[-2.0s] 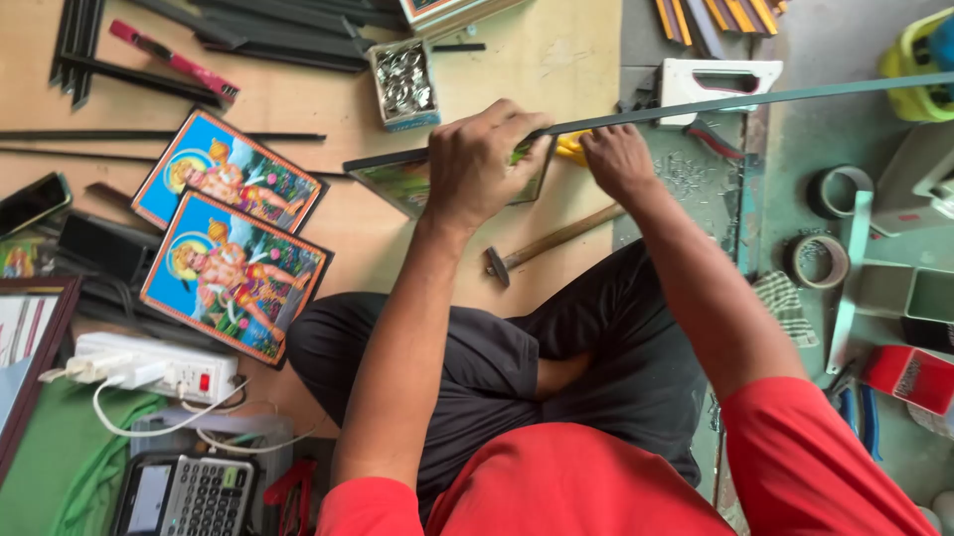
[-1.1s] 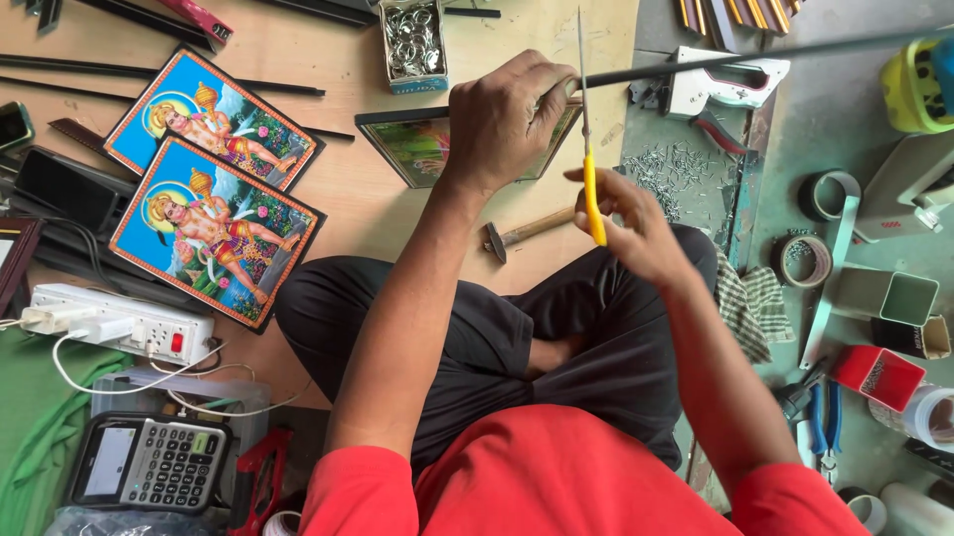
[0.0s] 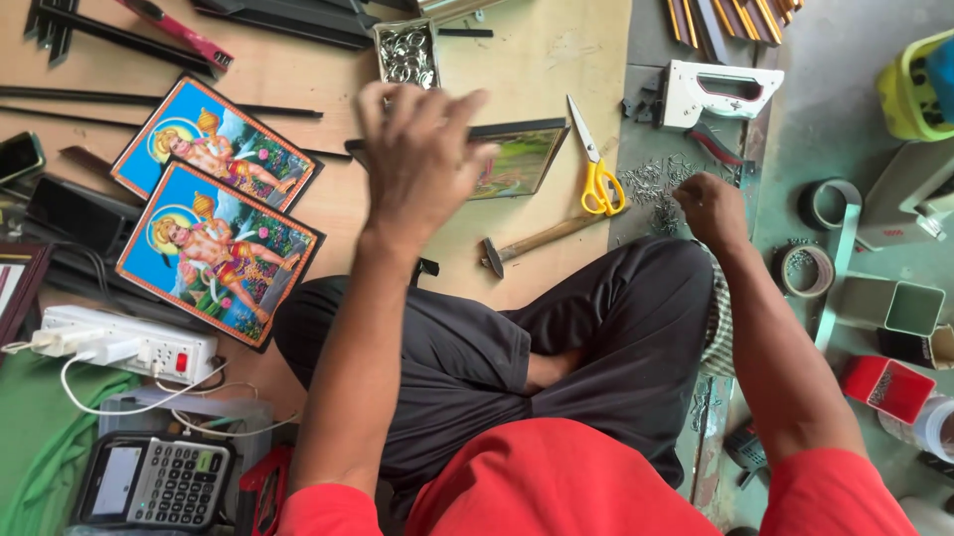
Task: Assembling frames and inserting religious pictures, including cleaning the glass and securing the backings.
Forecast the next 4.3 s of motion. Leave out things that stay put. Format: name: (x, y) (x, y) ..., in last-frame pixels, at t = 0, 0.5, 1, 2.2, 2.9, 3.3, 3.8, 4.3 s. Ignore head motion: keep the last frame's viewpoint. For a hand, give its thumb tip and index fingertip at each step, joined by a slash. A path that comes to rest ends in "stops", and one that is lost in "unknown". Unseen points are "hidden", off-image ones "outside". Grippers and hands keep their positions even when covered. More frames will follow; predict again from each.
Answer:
black-edged green religious picture frame: (489, 158) (480, 162) (479, 167) (464, 169) (478, 157) stops
wooden-handled hammer: (540, 238) (540, 238) (540, 238) (540, 238) (578, 254) (555, 151) stops
left hand: (498, 149)/(484, 98) (469, 138)/(458, 133) (465, 147)/(455, 142) (469, 147)/(460, 143) (469, 142)/(458, 140) (467, 142)/(456, 141) (453, 145)/(454, 128) (454, 149)/(453, 134)
right hand: (674, 192)/(683, 190) (701, 178)/(702, 170) (608, 128)/(606, 132) (482, 153)/(457, 136) (565, 263)/(556, 243) (578, 184)/(568, 139) (588, 177)/(564, 153) (571, 183)/(548, 142)

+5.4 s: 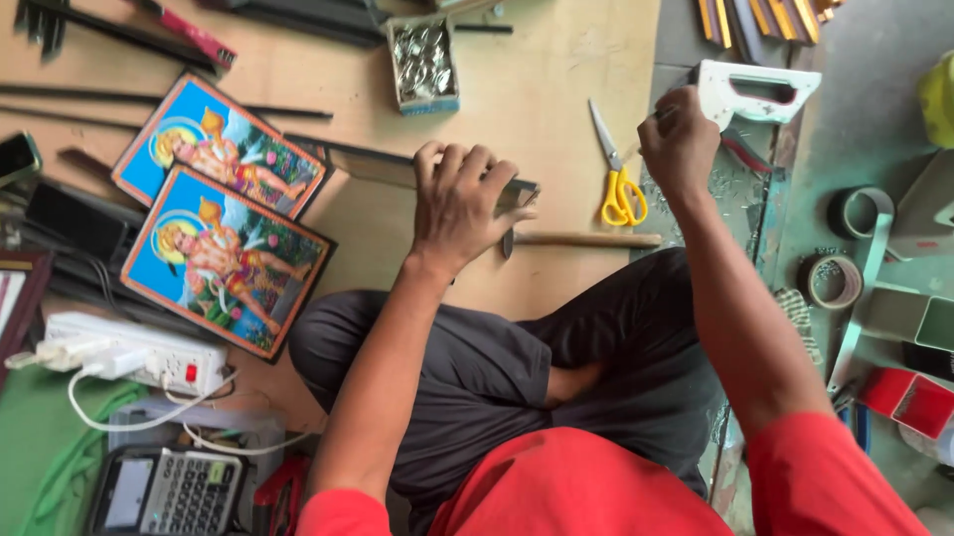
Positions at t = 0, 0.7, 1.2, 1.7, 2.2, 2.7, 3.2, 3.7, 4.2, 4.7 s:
wooden-handled hammer: (578, 238) (578, 238) (578, 238) (578, 238) (578, 238) (578, 238) (578, 238) (578, 238) (565, 241) (681, 185)
left hand: (535, 213)/(509, 175) (542, 199)/(500, 181) (544, 208)/(513, 175) (525, 195)/(520, 183) (527, 201)/(520, 183) (538, 200)/(509, 190) (535, 203)/(511, 186) (529, 191)/(512, 186) stops
right hand: (653, 117)/(663, 105) (536, 202)/(528, 178) (583, 187)/(571, 155) (690, 198)/(697, 191) (711, 193)/(715, 183) (536, 192)/(541, 188) (528, 195)/(527, 187) (541, 205)/(518, 178) (583, 248)/(571, 226) (671, 242)/(675, 213)

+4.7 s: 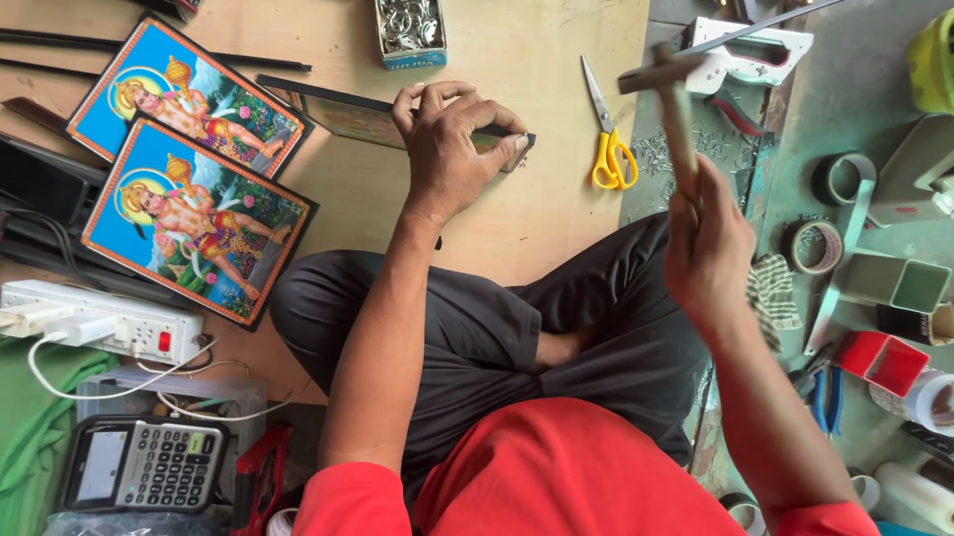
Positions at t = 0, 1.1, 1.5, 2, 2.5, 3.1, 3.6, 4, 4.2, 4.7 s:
black-edged green religious picture frame: (385, 122) (383, 120) (391, 122) (470, 104) (515, 123) (489, 133) (447, 140) (512, 126) (528, 120) (505, 132)
wooden-handled hammer: (680, 141) (636, 154) (585, 229) (534, 225) stops
left hand: (525, 142)/(514, 136) (519, 140)/(513, 124) (518, 140)/(515, 125) (373, 59)/(380, 46) (420, 140)/(404, 114) (432, 131)/(435, 109) (436, 130)/(436, 115) (441, 133)/(438, 123) (441, 133)/(436, 129) (428, 132)/(427, 128)
right hand: (671, 196)/(676, 167) (652, 195)/(652, 150) (600, 244)/(584, 223) (651, 166)/(667, 141) (693, 157)/(697, 147) (542, 117)/(545, 101) (443, 112)/(443, 103) (445, 127)/(429, 113) (461, 145)/(438, 133) (545, 235)/(532, 213)

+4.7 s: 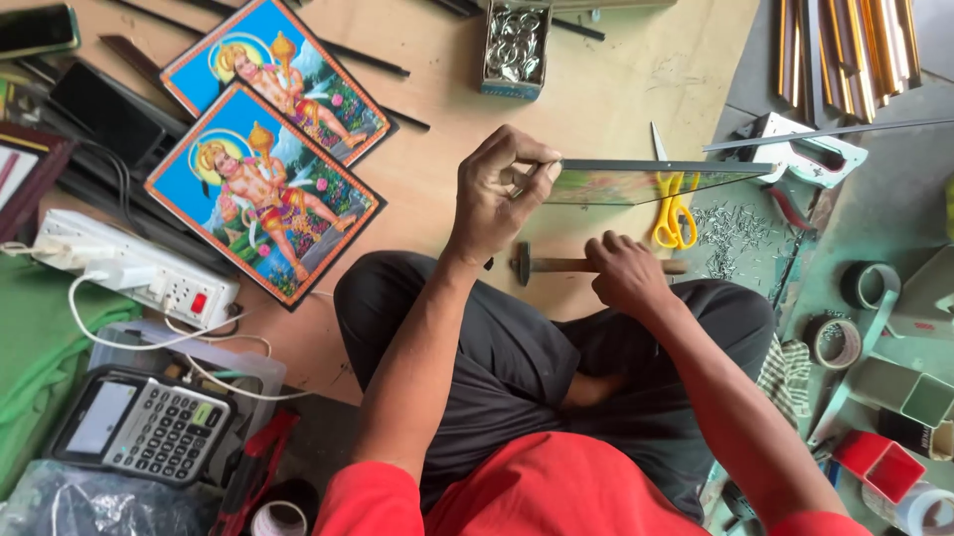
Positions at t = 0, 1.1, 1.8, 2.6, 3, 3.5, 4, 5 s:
black-edged green religious picture frame: (634, 180) (622, 173) (535, 159) (497, 139) (483, 140) (481, 128) (474, 125) (469, 134)
wooden-handled hammer: (590, 265) (660, 177) (621, 246) (597, 259) stops
left hand: (552, 164)/(555, 160) (542, 165)/(544, 149) (444, 123)/(440, 110) (650, 196)/(585, 154) (638, 175)/(581, 148) (641, 169)/(584, 139) (631, 164)/(585, 128) (635, 167)/(596, 136)
right hand: (604, 277)/(595, 253) (706, 228)/(691, 188) (657, 280)/(646, 247) (717, 160)/(738, 155) (717, 152)/(738, 142) (712, 160)/(734, 161) (683, 142)/(697, 149) (698, 158)/(699, 133)

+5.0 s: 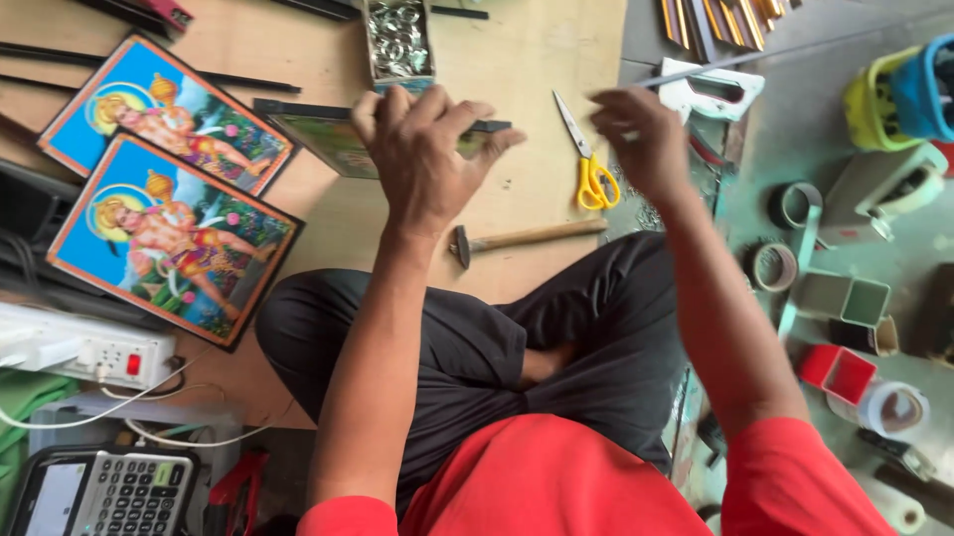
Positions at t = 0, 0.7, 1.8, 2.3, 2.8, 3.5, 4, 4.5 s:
black-edged green religious picture frame: (358, 140) (369, 147) (371, 156) (360, 149) (368, 136) (363, 138) (363, 138) (372, 137)
wooden-handled hammer: (526, 237) (526, 237) (526, 237) (526, 237) (520, 238) (618, 147) (608, 143) (603, 144)
left hand: (528, 141)/(485, 118) (514, 126)/(471, 122) (532, 151)/(498, 134) (513, 141)/(498, 131) (514, 134)/(503, 124) (515, 125)/(503, 125) (513, 129)/(496, 120) (509, 132)/(505, 112)
right hand: (599, 120)/(593, 96) (678, 178)/(679, 172) (521, 135)/(523, 128) (517, 146)/(503, 126) (531, 237)/(519, 206) (651, 185)/(647, 141) (655, 179)/(645, 138) (646, 193)/(630, 140)

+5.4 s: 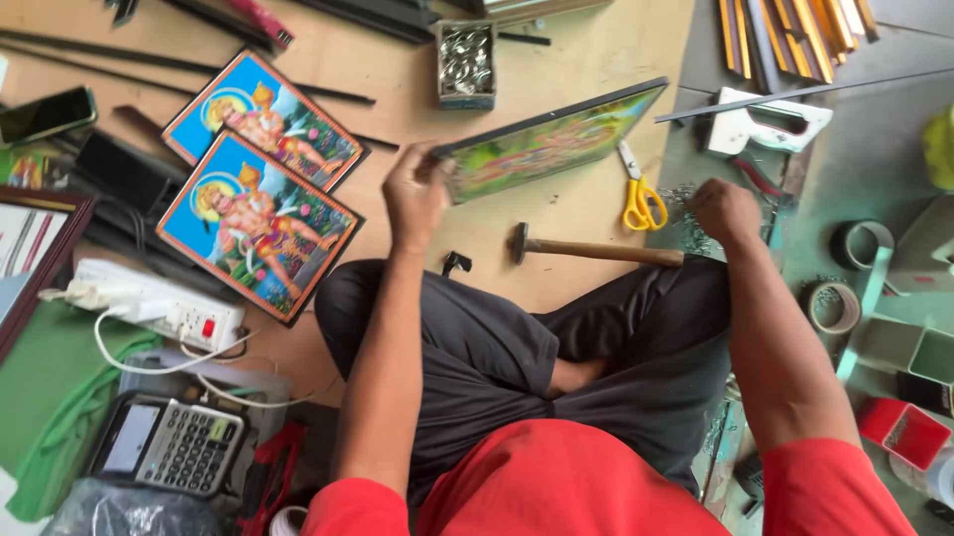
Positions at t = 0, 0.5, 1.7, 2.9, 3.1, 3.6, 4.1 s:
black-edged green religious picture frame: (544, 146) (543, 147) (557, 135) (549, 136) (547, 134) (573, 127) (416, 159)
wooden-handled hammer: (596, 250) (596, 250) (596, 250) (526, 149) (521, 147) (587, 225) (591, 213)
left hand: (449, 159)/(440, 146) (458, 158)/(459, 147) (460, 161)/(458, 155) (451, 158)/(443, 141) (446, 154)/(418, 116) (501, 132)/(499, 110) (469, 167)/(450, 129)
right hand: (685, 200)/(696, 199) (688, 157)/(686, 161) (460, 152)/(477, 149) (566, 182)/(557, 137) (549, 195)/(527, 148) (590, 236)/(587, 212) (688, 130)/(685, 110)

